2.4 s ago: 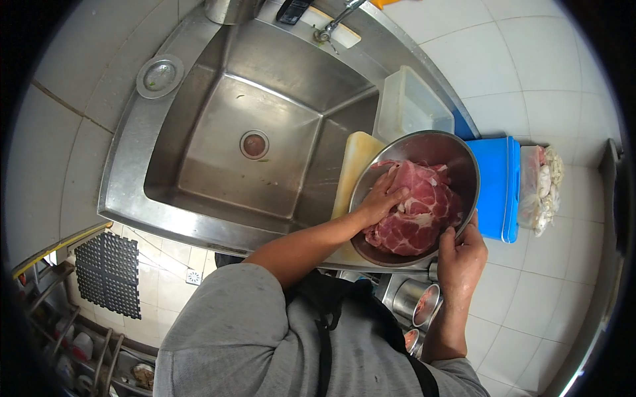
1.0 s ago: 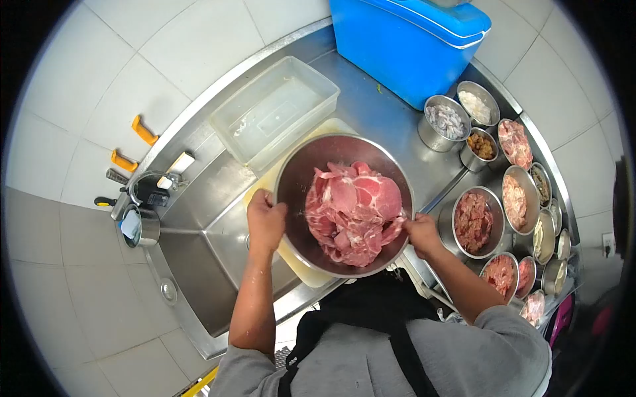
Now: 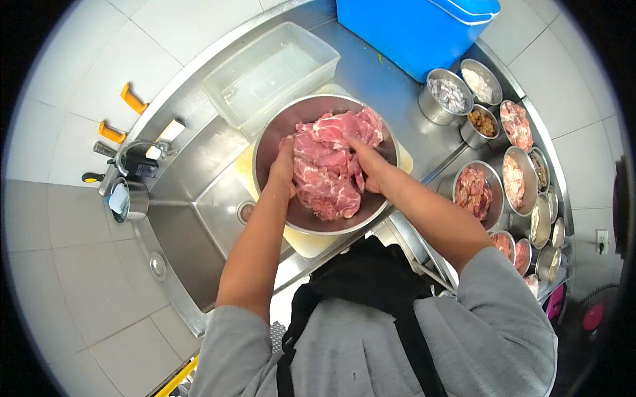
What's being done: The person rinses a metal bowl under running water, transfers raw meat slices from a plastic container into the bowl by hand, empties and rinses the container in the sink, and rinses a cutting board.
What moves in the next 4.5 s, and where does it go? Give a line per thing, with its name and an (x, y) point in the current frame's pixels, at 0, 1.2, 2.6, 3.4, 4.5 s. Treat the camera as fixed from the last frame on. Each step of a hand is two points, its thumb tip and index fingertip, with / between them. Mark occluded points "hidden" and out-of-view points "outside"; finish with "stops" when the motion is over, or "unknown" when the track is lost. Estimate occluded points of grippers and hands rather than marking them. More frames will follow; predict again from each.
pile of raw meat slices: (331, 164) (326, 168) (293, 69) (259, 76) (259, 76)
handful of raw meat slices: hidden hidden (309, 171) (322, 165) (247, 58)
left hand: (289, 135)/(304, 145) (300, 169)/(283, 159) (245, 35)/(255, 43) (324, 139)/(314, 133) (255, 40)/(265, 46)
right hand: (343, 135)/(333, 150) (354, 151)/(359, 143) (262, 25)/(260, 38) (345, 146)/(341, 164) (243, 41)/(251, 47)

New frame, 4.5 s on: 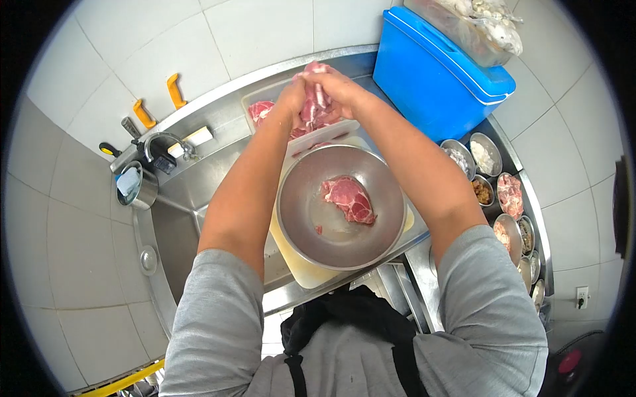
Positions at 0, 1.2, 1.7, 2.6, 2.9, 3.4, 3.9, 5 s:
large metal bowl: (342, 206) (342, 206) (256, 210) (231, 240) (262, 228) (256, 198) (339, 197) (338, 199)
single raw meat slice: hidden hidden (300, 172) (326, 155) (317, 156) (367, 117) (340, 192) (340, 192)
left hand: (314, 82)/(318, 89) (296, 127)/(290, 112) (219, 231)/(225, 225) (185, 250)/(186, 250) (208, 249)/(210, 246) (236, 248)/(239, 245) (288, 215)/(285, 222) (290, 96)/(296, 101)
right hand: (308, 81)/(309, 87) (371, 147)/(393, 135) (300, 209)/(305, 211) (311, 174)/(314, 171) (327, 153)/(327, 151) (376, 116)/(373, 110) (353, 154)/(357, 149) (298, 103)/(304, 91)

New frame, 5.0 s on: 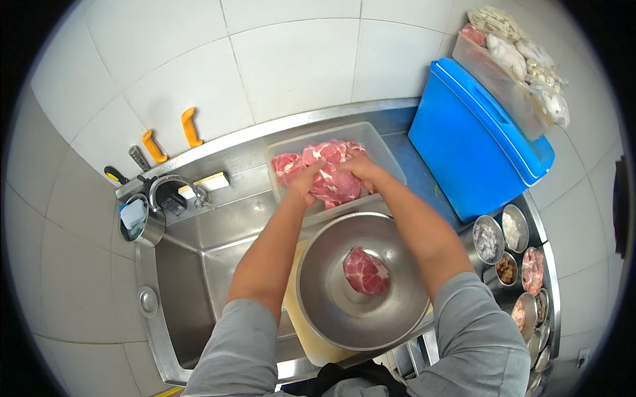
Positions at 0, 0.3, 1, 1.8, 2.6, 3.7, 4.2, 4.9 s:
pile of raw meat slices: (328, 172) (343, 145) (364, 283) stops
handful of raw meat slices: hidden hidden (328, 175) (325, 180) (367, 265) hidden hidden hidden
handful of raw meat slices: hidden hidden hidden hidden (323, 199) (322, 170) (356, 305) hidden
left hand: (322, 157)/(327, 161) (344, 131)/(343, 133) (329, 235)/(315, 208) (334, 195)/(316, 159) (351, 268)/(350, 231) (325, 181)/(320, 148) (317, 175)/(319, 158) (339, 261)/(344, 240)
right hand: (331, 169)/(338, 150) (352, 143)/(350, 118) (386, 229)/(392, 195) (327, 181)/(326, 158) (381, 254)/(363, 224) (332, 165)/(329, 149) (402, 271)/(407, 253) (411, 205)/(415, 200)

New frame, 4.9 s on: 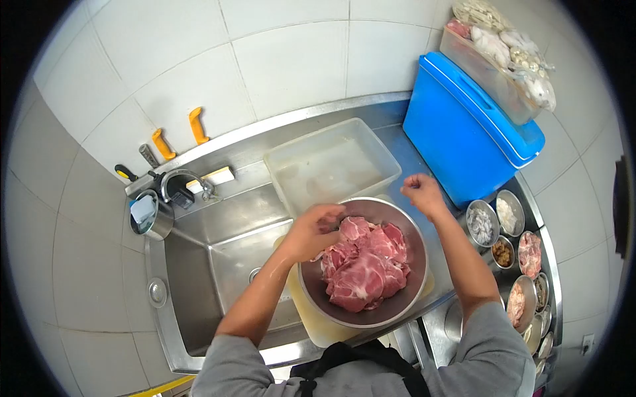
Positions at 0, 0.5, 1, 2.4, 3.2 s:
large metal bowl: (362, 262) (362, 262) (362, 262) (328, 177) (305, 175)
clear plastic container: (332, 167) (303, 161) (197, 210) (247, 277) (216, 288)
yellowed white cutting board: (350, 278) (350, 278) (350, 278) (350, 278) (269, 286)
pile of raw meat slices: (363, 265) (363, 265) (363, 265) (332, 178) (302, 182)
left hand: (335, 239)/(339, 219) (231, 262)/(225, 253) (193, 208)/(210, 205) (261, 311)/(258, 306) (222, 277)/(231, 285)
right hand: (403, 189)/(407, 185) (354, 122)/(358, 120) (226, 199)/(237, 192) (355, 202)/(354, 206) (300, 284)/(306, 277)

